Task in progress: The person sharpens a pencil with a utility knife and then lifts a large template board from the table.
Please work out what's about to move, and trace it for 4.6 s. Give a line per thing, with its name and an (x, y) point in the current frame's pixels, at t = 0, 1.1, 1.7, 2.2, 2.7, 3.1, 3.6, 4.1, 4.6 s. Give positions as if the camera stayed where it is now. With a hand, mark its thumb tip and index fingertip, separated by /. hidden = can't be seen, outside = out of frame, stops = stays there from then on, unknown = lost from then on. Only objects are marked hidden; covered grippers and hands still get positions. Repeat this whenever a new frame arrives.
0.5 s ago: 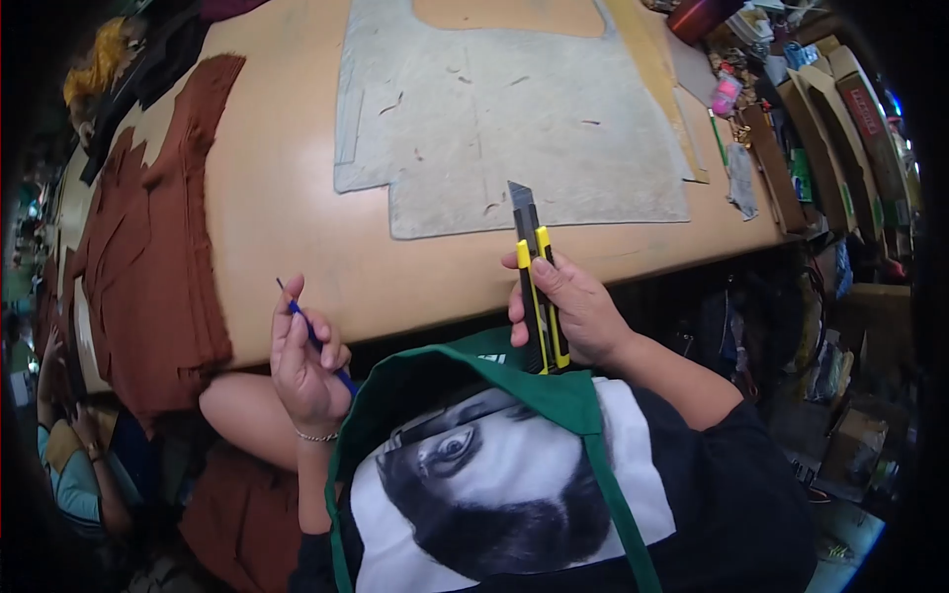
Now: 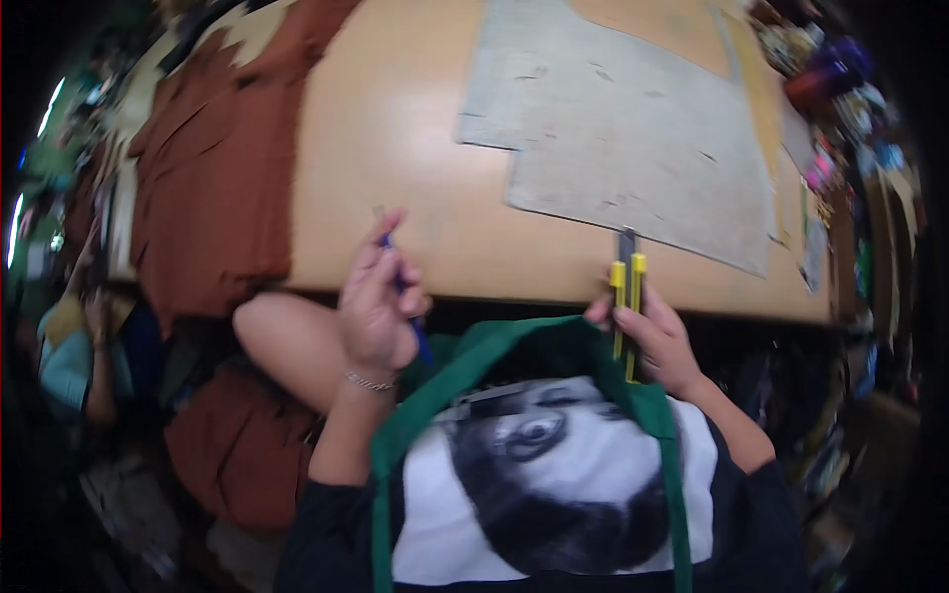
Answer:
yellow and black utility knife: (627, 307) (614, 271) (614, 248) (731, 212) (864, 245) (862, 272) stops
blue pencil: (403, 292) (426, 286) (425, 284) (432, 279) (482, 253) (565, 209) (794, 160) (791, 174) (879, 289)
large gray template board: (626, 125) (626, 125) (626, 125) (626, 125) (626, 125) (626, 125) (629, 128) (618, 146) (608, 177)
left hand: (383, 251)/(394, 213) (413, 246)/(420, 202) (412, 247)/(424, 208) (423, 249)/(428, 210) (469, 206)/(484, 190) (516, 127)/(538, 132) (480, 52)/(453, 46) (470, 47)/(457, 56) (214, 135)/(244, 129)
right hand: (619, 306)/(607, 277) (625, 292)/(605, 251) (631, 281)/(613, 220) (752, 244)/(749, 192) (865, 265)/(876, 252) (555, 243)/(537, 198) (783, 152)/(783, 146) (780, 165)/(785, 164) (883, 250)/(879, 238)

